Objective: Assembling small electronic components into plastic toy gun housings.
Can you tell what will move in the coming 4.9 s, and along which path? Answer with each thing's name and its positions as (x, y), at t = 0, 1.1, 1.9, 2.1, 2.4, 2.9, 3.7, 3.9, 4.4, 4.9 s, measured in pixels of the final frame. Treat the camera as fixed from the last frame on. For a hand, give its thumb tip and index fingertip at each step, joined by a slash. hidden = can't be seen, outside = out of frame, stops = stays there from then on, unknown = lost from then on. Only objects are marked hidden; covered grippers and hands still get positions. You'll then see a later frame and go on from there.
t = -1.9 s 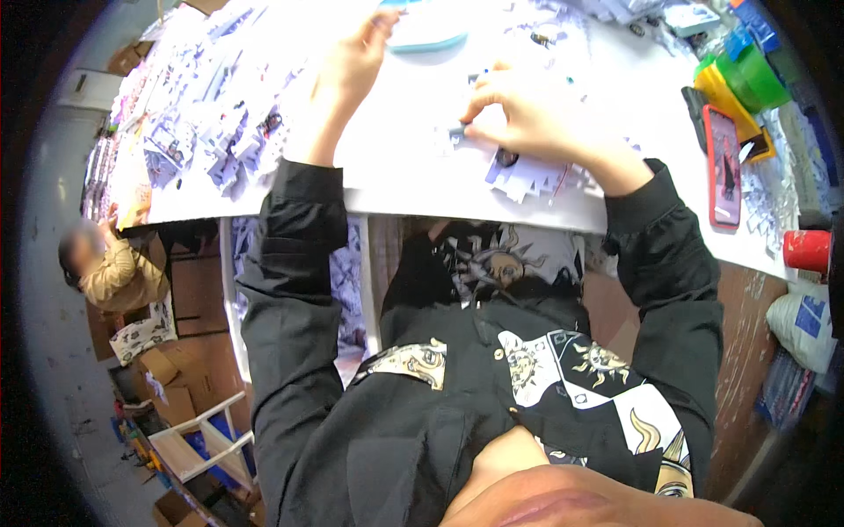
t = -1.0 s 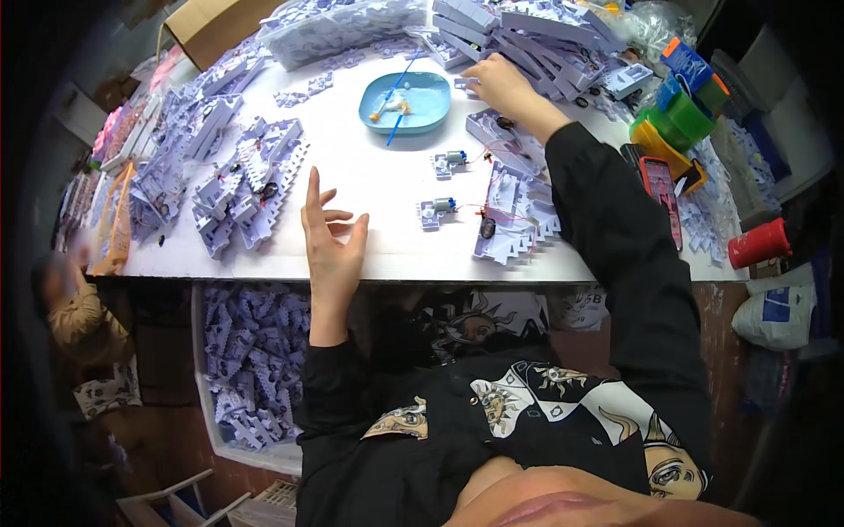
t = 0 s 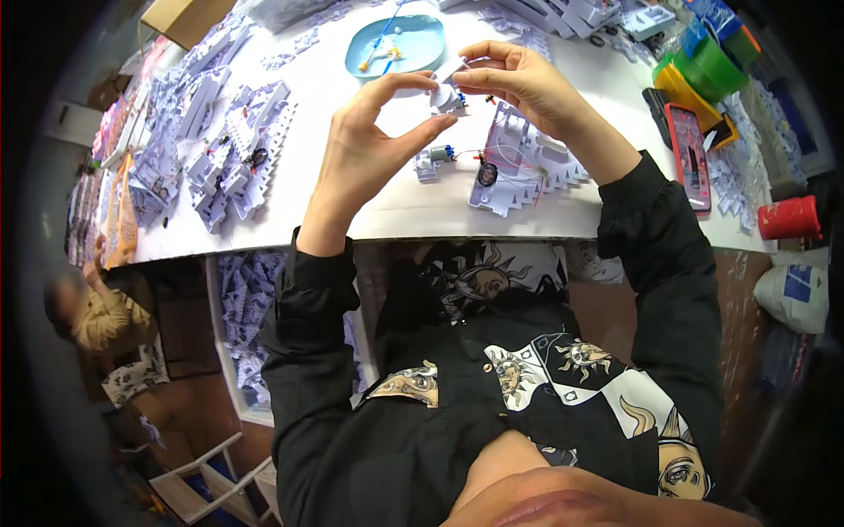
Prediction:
small gearbox with blue-capped motor: (448, 100) (446, 107) (444, 104) (442, 104) (445, 101) (444, 91) (467, 26) (499, 23) (500, 40) (515, 61)
small lavender plastic gearbox cover: (450, 71) (439, 110) (438, 107) (437, 107) (439, 105) (441, 92) (463, 25) (496, 22) (497, 35) hidden
left hand: (444, 118)/(432, 84) (415, 123)/(421, 92) (419, 120)/(428, 92) (426, 123)/(432, 93) (432, 118)/(437, 91) (434, 103)/(429, 86) (461, 37)/(465, 11) (490, 32)/(493, 4) (498, 41)/(488, 19) (518, 70)/(508, 44)
right hand: (462, 74)/(452, 61) (464, 86)/(459, 65) (461, 87)/(455, 68) (454, 84)/(448, 65) (459, 93)/(452, 74) (456, 100)/(446, 84) (478, 38)/(473, 24) (512, 35)/(509, 22) (515, 76)/(518, 67) (513, 55)/(519, 59)

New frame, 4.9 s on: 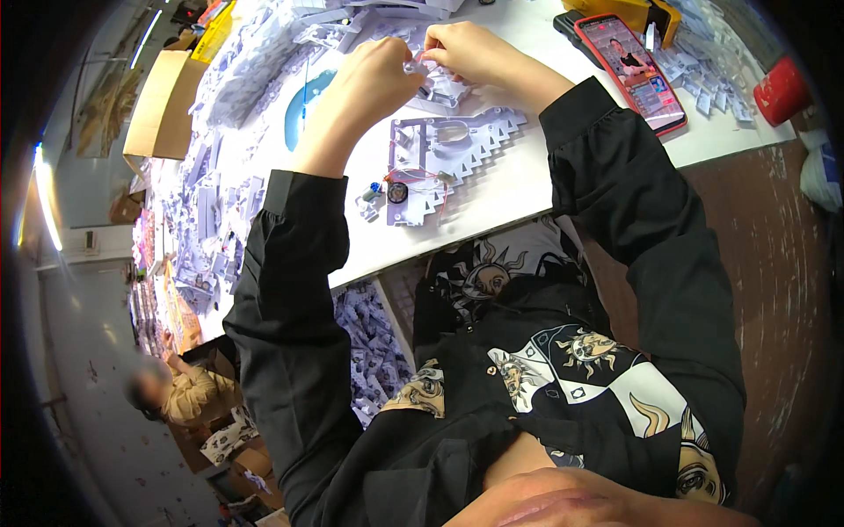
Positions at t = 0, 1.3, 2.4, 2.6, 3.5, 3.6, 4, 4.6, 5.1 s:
small lavender plastic gearbox cover: hidden hidden hidden (347, 28) (352, 191) (351, 189) (361, 207) stops
left hand: (421, 73)/(403, 53) (314, 233)/(309, 223) (326, 219)/(317, 205) (322, 222)/(312, 207) (374, 224)/(351, 196) (369, 224)/(348, 196) (356, 229)/(338, 201) (352, 227)/(336, 200) (364, 226)/(349, 200)
right hand: (421, 57)/(431, 57) (368, 136)/(353, 128) (419, 21)/(411, 21) (366, 34)/(360, 29) (358, 172)/(357, 169) (359, 169)/(357, 164) (377, 139)/(373, 133) (408, 162)/(403, 153) (409, 171)/(401, 160)

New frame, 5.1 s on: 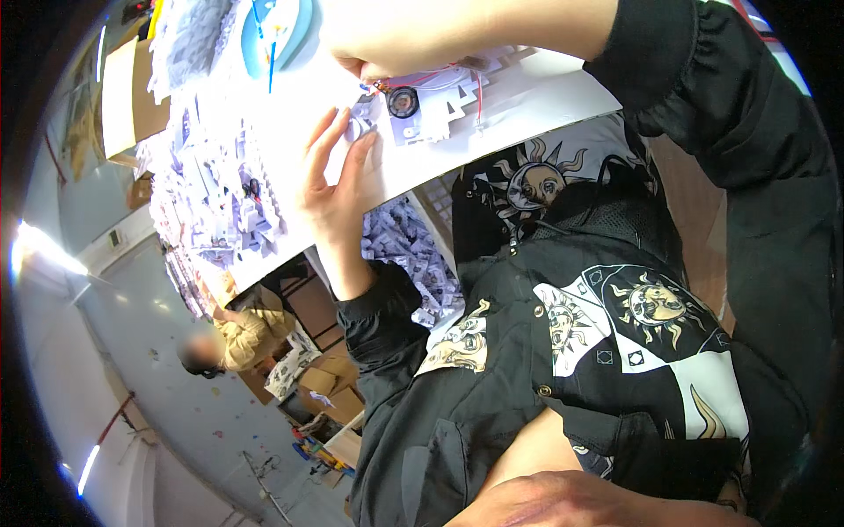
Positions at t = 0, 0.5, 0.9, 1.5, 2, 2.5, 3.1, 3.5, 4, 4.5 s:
lavender serrated toy gun housing with wiring: (440, 97) (440, 97) (440, 97) (440, 97) (440, 97) (435, 62) (437, 65) (437, 51) (430, 54) (416, 53)
small gearbox with blue-capped motor: (361, 116) (349, 97) (337, 96) (302, 70) (290, 77) (383, 74) (408, 56) hidden hidden hidden
small lavender plastic gearbox cover: (360, 121) (351, 97) (340, 95) (308, 63) (290, 67) (386, 70) (409, 53) hidden hidden hidden
left hand: (365, 141)/(338, 114) (350, 114)/(338, 97) (352, 101)/(323, 91) (318, 77)/(275, 53) (301, 76)/(258, 50) (401, 81)/(377, 48) (403, 64)/(420, 31) (408, 60)/(432, 32) (408, 86)/(428, 60) (395, 64)/(420, 46)
right hand: (409, 61)/(396, 50) (365, 81)/(347, 74) (365, 69)/(349, 63) (355, 61)/(311, 31) (428, 55)/(415, 45) (463, 9)/(453, 12) (477, 35)/(475, 26) (480, 33)/(478, 20) (477, 37)/(475, 23) (471, 34)/(466, 20)

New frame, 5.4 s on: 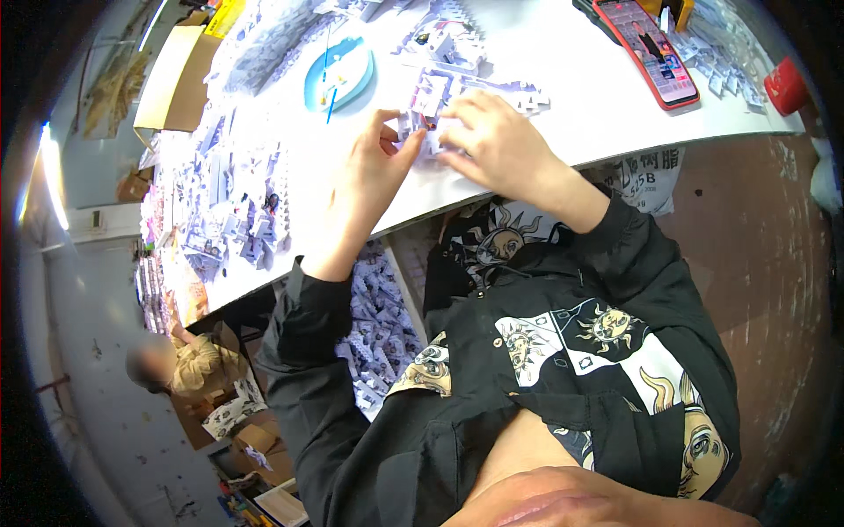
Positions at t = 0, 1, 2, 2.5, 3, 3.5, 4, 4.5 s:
lavender serrated toy gun housing with wiring: (448, 105) (450, 106) (442, 146) (442, 146) (445, 123) (440, 126) stops
small gearbox with blue-capped motor: (422, 132) (398, 114) (405, 122) (409, 125) (412, 135) (408, 148) hidden hidden
small lavender plastic gearbox cover: hidden hidden (399, 119) (407, 124) (412, 133) (408, 147) hidden hidden
left hand: (420, 139)/(396, 117) (398, 111)/(388, 93) (405, 120)/(395, 101) (404, 140)/(401, 100) (402, 138)/(403, 117) (401, 150)/(405, 130) (408, 140)/(408, 125) (397, 146)/(403, 131)
right hand: (448, 152)/(449, 131) (442, 165)/(436, 139) (425, 132)/(410, 86) (424, 141)/(415, 108) (451, 178)/(446, 155) (454, 171)/(446, 156) (458, 160)/(447, 153) (458, 165)/(445, 155)

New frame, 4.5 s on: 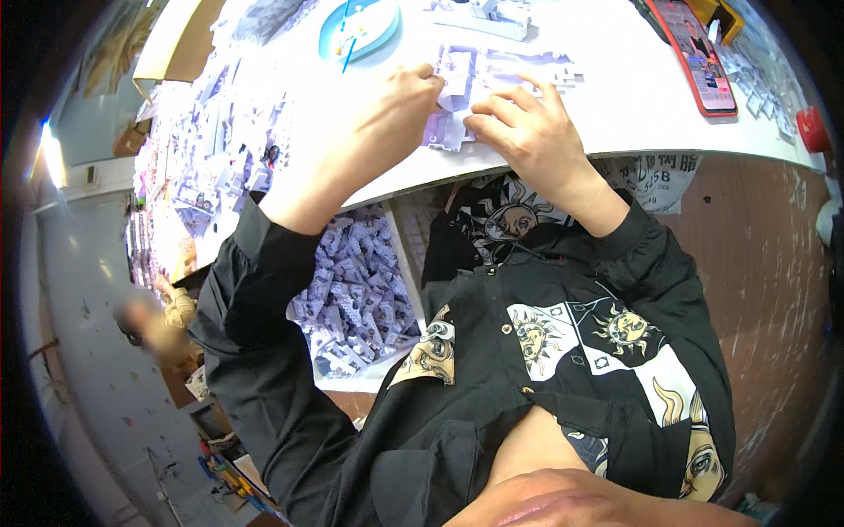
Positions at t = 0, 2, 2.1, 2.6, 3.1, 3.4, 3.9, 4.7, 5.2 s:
lavender serrated toy gun housing with wiring: (475, 87) (476, 90) (476, 90) (413, 127) (381, 152) (356, 157) (312, 193) stops
lavender serrated toy gun housing with wiring: (483, 16) (483, 16) (483, 16) (509, 1) (539, 16) (471, 49) (423, 101) (415, 102) (412, 105)
small gearbox with blue-capped motor: hidden (435, 105) (435, 105) (381, 131) (366, 149) (349, 151) (322, 170) stops
small lavender plastic gearbox cover: hidden (434, 104) (425, 109) (394, 130) (364, 152) (347, 153) (318, 172) stops
left hand: (426, 102)/(435, 87) (376, 108)/(361, 84) (450, 145)/(423, 120) (421, 167)/(397, 155) (412, 195)/(392, 179) (404, 195)/(378, 177) (241, 200)/(216, 195) (246, 192)/(226, 186) (301, 148)/(283, 142)
right hand: (490, 132)/(478, 120) (501, 119)/(490, 89) (528, 69)/(526, 28) (532, 21)/outside (588, 48)/(597, 45) (544, 80)/(550, 71) (490, 131)/(495, 124) (483, 138)/(487, 131) (480, 140)/(483, 130)

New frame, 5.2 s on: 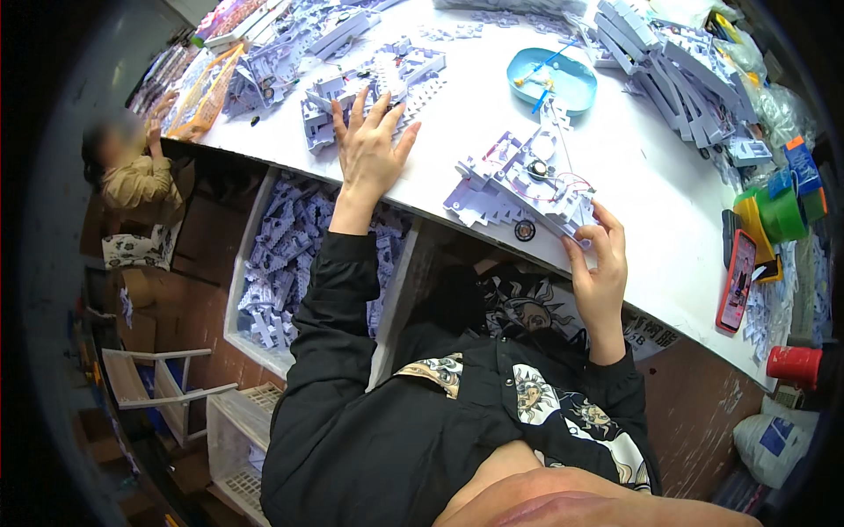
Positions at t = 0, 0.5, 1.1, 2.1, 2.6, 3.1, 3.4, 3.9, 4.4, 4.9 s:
lavender serrated toy gun housing with wiring: (491, 192) (491, 192) (491, 192) (491, 192) (470, 179) (475, 213) (455, 224) (392, 267) (335, 306) (308, 310)
lavender serrated toy gun housing with wiring: (547, 178) (548, 176) (537, 169) (533, 184) (530, 208) (516, 208) (502, 220) (437, 261) (364, 309) (318, 309)
small gearbox with blue-capped motor: (473, 173) (473, 173) (473, 173) (473, 173) (464, 172) (475, 201) (463, 208) (392, 246) (311, 312) hidden
small lavender plastic gearbox cover: (471, 171) (471, 171) (471, 171) (471, 171) (461, 171) (472, 200) (460, 207) (388, 246) (308, 312) hidden
left hand: (417, 126)/(403, 106) (415, 128)/(404, 105) (463, 172)/(456, 148) (492, 238)/(484, 218) (463, 196)/(453, 181) (501, 235)/(469, 196) (486, 242)/(460, 202) (421, 273)/(410, 231) (335, 328)/(327, 300) (314, 326)/(306, 319)
right hand: (570, 238)/(579, 234) (569, 237)/(579, 233) (568, 220)/(578, 220) (561, 139)/(566, 110) (555, 179)/(563, 164) (551, 159)/(550, 158) (547, 170)/(543, 170) (478, 246)/(477, 207) (403, 218)/(387, 194) (400, 217)/(380, 197)

